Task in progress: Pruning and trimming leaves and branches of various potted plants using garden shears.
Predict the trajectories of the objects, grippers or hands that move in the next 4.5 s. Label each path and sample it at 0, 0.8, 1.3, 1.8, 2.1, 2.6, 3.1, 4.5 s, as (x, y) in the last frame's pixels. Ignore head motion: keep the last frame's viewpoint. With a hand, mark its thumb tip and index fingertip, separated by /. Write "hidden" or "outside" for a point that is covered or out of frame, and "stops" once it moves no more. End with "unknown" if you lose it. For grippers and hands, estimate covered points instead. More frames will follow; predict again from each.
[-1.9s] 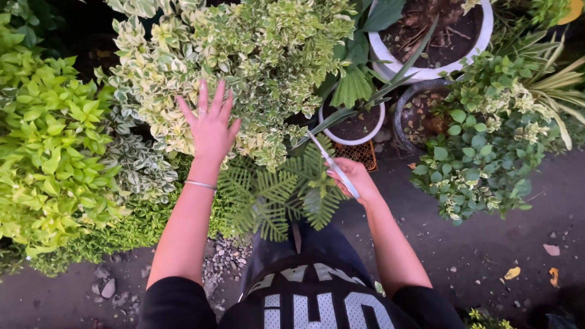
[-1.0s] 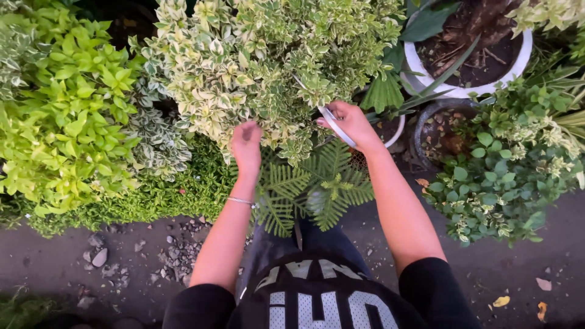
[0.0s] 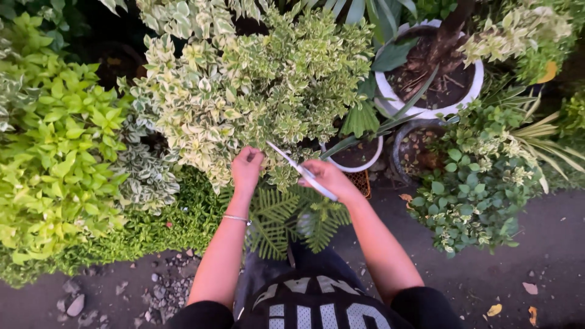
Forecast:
silver garden shears: (303, 172) (313, 163) (311, 81) (298, 75) (292, 80) (289, 140) (311, 170) (306, 196)
left hand: (261, 154)/(261, 154) (137, 100)/(126, 97) (256, 65)/(261, 56) (269, 54)/(266, 52) (269, 61)/(267, 58) (93, 82)/(79, 60) (73, 139)/(64, 126) (170, 100)/(164, 91)
right hand: (301, 181)/(298, 168) (315, 179)/(313, 162) (309, 94)/(319, 76) (301, 89)/(306, 72) (294, 92)/(299, 80) (288, 149)/(289, 138) (308, 174)/(303, 168) (308, 209)/(307, 194)

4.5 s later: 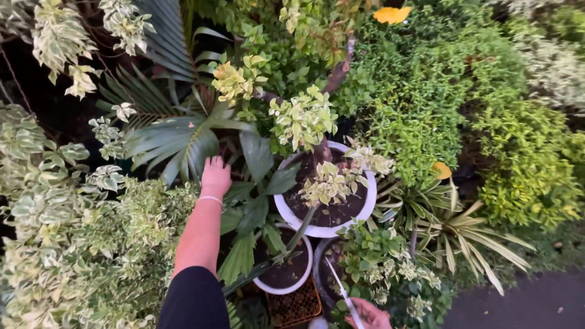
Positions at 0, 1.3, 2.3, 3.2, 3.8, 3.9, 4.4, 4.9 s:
silver garden shears: (347, 300) (358, 291) (368, 284) (330, 313) outside outside outside outside
left hand: (229, 174)/(226, 166) (204, 103)/(203, 102) (188, 115)/(171, 101) outside outside outside unknown
right hand: (348, 319)/(349, 297) (363, 312)/(361, 291) (366, 298)/(366, 278) (332, 328)/(324, 315) outside outside outside outside

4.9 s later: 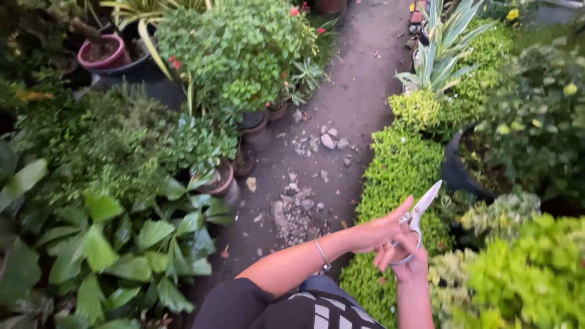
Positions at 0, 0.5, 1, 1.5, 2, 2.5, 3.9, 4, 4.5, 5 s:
silver garden shears: (413, 220) (390, 140) (371, 97) (354, 93) (358, 79) (351, 62) (301, 49) (304, 50) (289, 30) (288, 29)
left hand: (401, 220)/(404, 198) (380, 150)/(380, 131) (333, 98)/(334, 94) (315, 83)/(316, 83) (309, 81)/(310, 83) (308, 77)/(310, 79) (268, 28)/(269, 11) (272, 33)/(274, 24) (265, 25)/(270, 16) (264, 25)/(267, 15)
right hand: (405, 234)/(394, 221) (382, 155)/(383, 141) (366, 104)/(364, 99) (349, 98)/(348, 95) (355, 84)/(352, 82) (352, 67)/(347, 62) (300, 56)/(305, 50) (301, 56)/(306, 51) (294, 39)/(294, 26) (294, 37)/(295, 23)

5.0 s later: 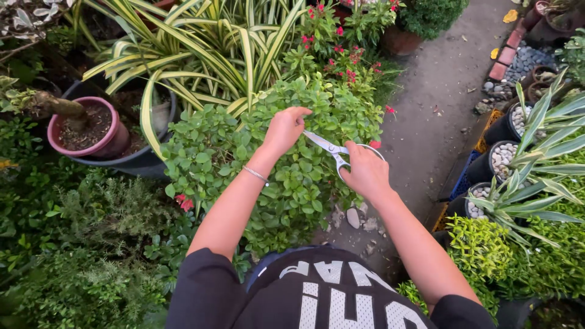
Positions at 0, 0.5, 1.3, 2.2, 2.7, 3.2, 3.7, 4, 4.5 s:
silver garden shears: (335, 152) (334, 150) (374, 130) (355, 112) (347, 109) (344, 114) (326, 141) (280, 146) (248, 163)
left hand: (300, 124)/(309, 112) (306, 126)/(312, 118) (322, 80)/(317, 72) (322, 86)/(319, 86) (313, 81)/(311, 83) (261, 116)/(266, 116) (212, 144)/(217, 144) (143, 186)/(148, 176) (177, 173)/(172, 171)
right hand: (343, 167)/(348, 146) (339, 164)/(342, 150) (366, 139)/(375, 128) (363, 119)/(365, 113) (355, 115)/(356, 110) (342, 127)/(349, 109) (323, 158)/(330, 140) (282, 157)/(284, 137) (254, 173)/(251, 156)

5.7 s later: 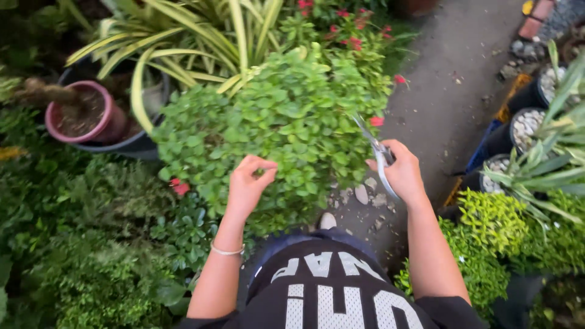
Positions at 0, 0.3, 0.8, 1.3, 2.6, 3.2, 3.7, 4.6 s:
silver garden shears: (378, 152) (397, 167) (324, 163) (313, 155) (368, 161) (341, 177) (335, 160) (385, 170)
left hand: (272, 170)/(274, 164) (276, 148)/(273, 144) (265, 153)/(262, 135) (268, 144)/(265, 140) (304, 146)/(306, 140) (307, 130)/(314, 128) (304, 129)/(303, 123) (323, 112)/(326, 114)
right hand: (368, 162)/(382, 146) (388, 179)/(400, 166) (339, 172)/(331, 157) (333, 163)/(327, 153) (364, 173)/(375, 162) (353, 187)/(352, 176) (344, 173)/(347, 162) (380, 181)/(391, 176)

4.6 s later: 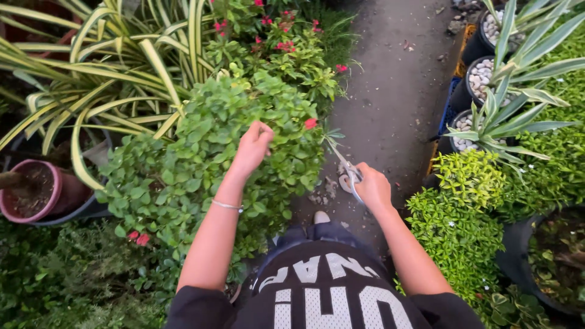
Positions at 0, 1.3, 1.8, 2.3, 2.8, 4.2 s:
silver garden shears: (348, 168) (346, 143) (354, 138) (344, 139) (372, 158) (348, 159)
left hand: (268, 134)/(273, 134) (303, 119)/(308, 115) (313, 122)/(309, 120) (323, 125)/(317, 120) (313, 140)/(312, 140) (330, 140)/(330, 136)
right hand: (347, 181)/(356, 172) (355, 153)/(354, 141) (363, 148)/(363, 137) (352, 146)/(350, 133) (378, 162)/(378, 156) (356, 166)/(353, 155)

